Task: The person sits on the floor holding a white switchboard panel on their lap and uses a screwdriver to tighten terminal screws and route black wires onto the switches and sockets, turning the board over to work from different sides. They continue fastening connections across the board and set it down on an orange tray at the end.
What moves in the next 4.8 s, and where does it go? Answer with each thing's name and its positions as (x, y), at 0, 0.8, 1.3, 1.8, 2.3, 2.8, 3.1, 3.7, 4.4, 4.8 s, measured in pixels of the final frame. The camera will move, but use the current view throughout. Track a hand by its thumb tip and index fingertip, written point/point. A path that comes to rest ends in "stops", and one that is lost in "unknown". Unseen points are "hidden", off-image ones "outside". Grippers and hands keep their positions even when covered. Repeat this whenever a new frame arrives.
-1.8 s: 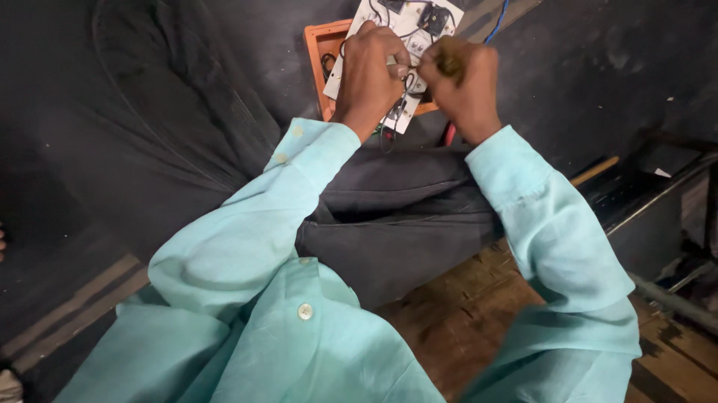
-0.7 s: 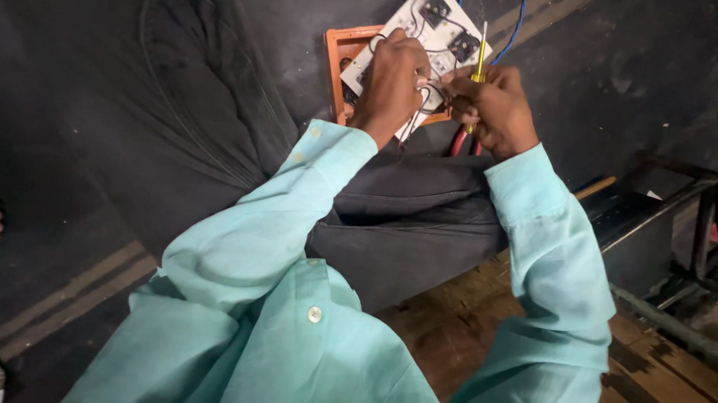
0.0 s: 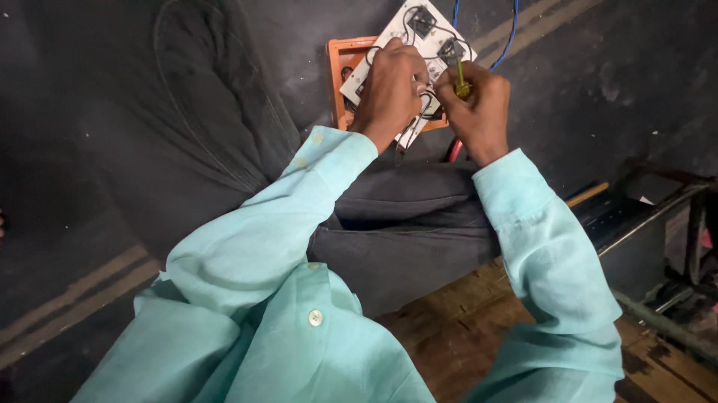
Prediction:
white switchboard panel with wires: (409, 71) (419, 69) (420, 69) (419, 69) (420, 70) (417, 73) (418, 71) (422, 67) (439, 53) (451, 43)
yellow screwdriver: (461, 81) (495, 64) (468, 75) (509, 64) (453, 79) (490, 74) (479, 77) (506, 79) (516, 94) (558, 122)
left hand: (415, 82)/(419, 82) (441, 50)/(439, 51) (446, 51)/(447, 49) (437, 62)/(441, 62) (444, 55)/(443, 54) (444, 54)/(442, 52) (445, 53)/(442, 52) (439, 42)/(433, 37) unknown
right hand: (443, 85)/(446, 82) (468, 64)/(469, 45) (468, 75)/(470, 59) (478, 72)/(486, 53) (459, 74)/(465, 64) (463, 68)/(472, 57) (460, 67)/(466, 61) (474, 84)/(476, 82) (487, 84)/(486, 81) (525, 96)/(533, 89)

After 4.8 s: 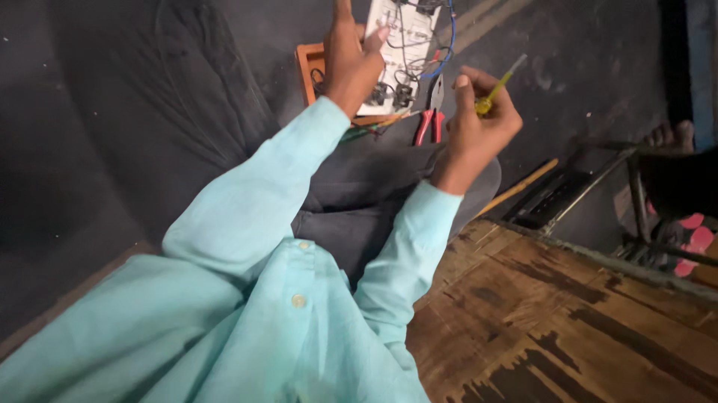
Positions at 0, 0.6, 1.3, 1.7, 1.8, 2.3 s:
white switchboard panel with wires: (398, 47) (396, 44) (398, 67) (403, 72) (405, 71) (391, 77)
yellow screwdriver: (491, 97) (463, 65) (457, 73) (459, 79) (460, 78) (451, 78)
left hand: (383, 34)/outside (387, 70)/(386, 37) (372, 69)/(381, 57) (379, 75)/(385, 64) (387, 80)/(389, 66) (398, 82)/(386, 66)
right hand: (462, 80)/(467, 74) (432, 36)/(443, 36) (434, 50)/(441, 56) (447, 54)/(451, 61) (449, 55)/(453, 62) (435, 57)/(439, 68)

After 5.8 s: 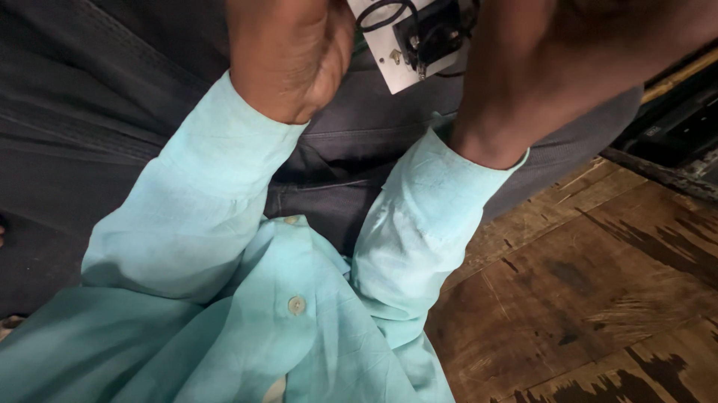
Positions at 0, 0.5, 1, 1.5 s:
white switchboard panel with wires: (415, 28) (400, 32) (399, 44) (411, 38)
left hand: (335, 9)/outside (352, 3)/outside outside outside

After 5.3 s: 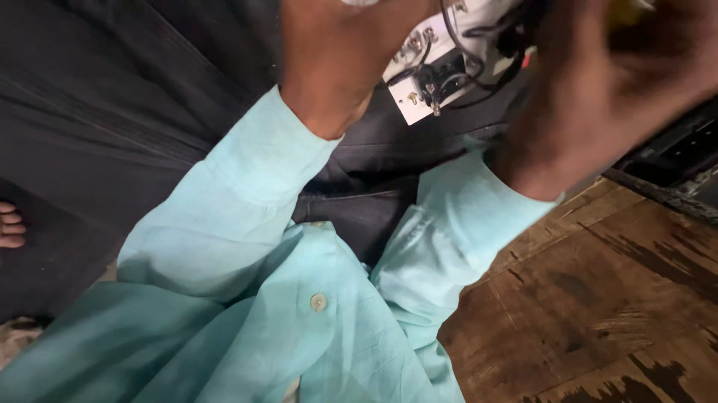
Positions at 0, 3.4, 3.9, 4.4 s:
white switchboard panel with wires: (449, 39) (439, 53) (431, 35) (432, 34)
yellow screwdriver: (628, 13) (587, 50) (598, 48) (602, 48)
left hand: outside (432, 5)/(411, 6) (459, 30)/(432, 13) (451, 47)/(428, 23)
right hand: outside (548, 21)/(612, 21) (557, 27)/(624, 36) (566, 36)/(640, 50)

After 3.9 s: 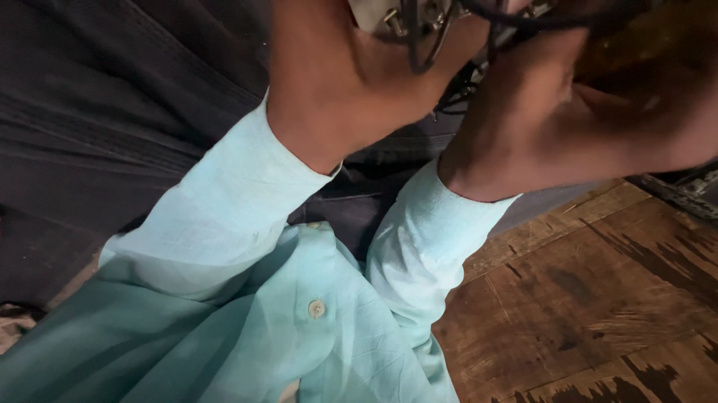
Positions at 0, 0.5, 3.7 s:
white switchboard panel with wires: (449, 22) (449, 20) (460, 10)
yellow screwdriver: (639, 45) (643, 44) (638, 23)
left hand: (483, 21)/outside (472, 39)/(447, 10) outside
right hand: (592, 16)/(675, 35) (601, 26)/(690, 52) outside

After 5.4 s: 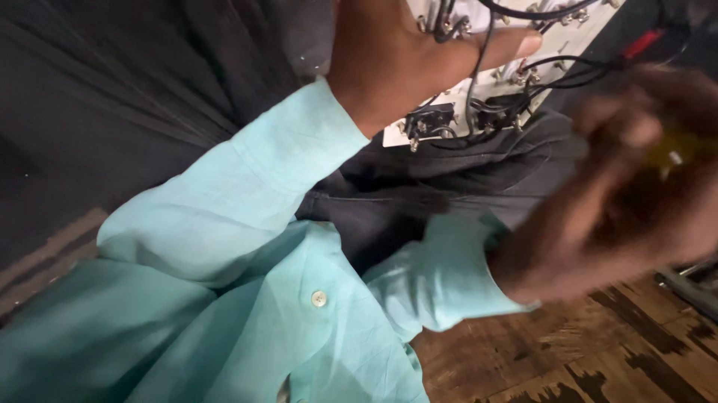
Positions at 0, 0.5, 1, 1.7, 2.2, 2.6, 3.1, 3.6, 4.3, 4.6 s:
white switchboard panel with wires: hidden (494, 29) (490, 19) (484, 3) outside outside outside outside outside outside
yellow screwdriver: (671, 154) (566, 130) (552, 125) (560, 125) (604, 143) (592, 139) (611, 140) (648, 104) (644, 13) (593, 23)
right hand: (610, 94)/(626, 72) (556, 141)/(597, 129) (552, 132)/(585, 123) (546, 135)/(597, 126) (574, 167)/(649, 146) (560, 156)/(640, 134) (600, 160)/(660, 138) (620, 125)/outside (640, 68)/outside (589, 88)/outside

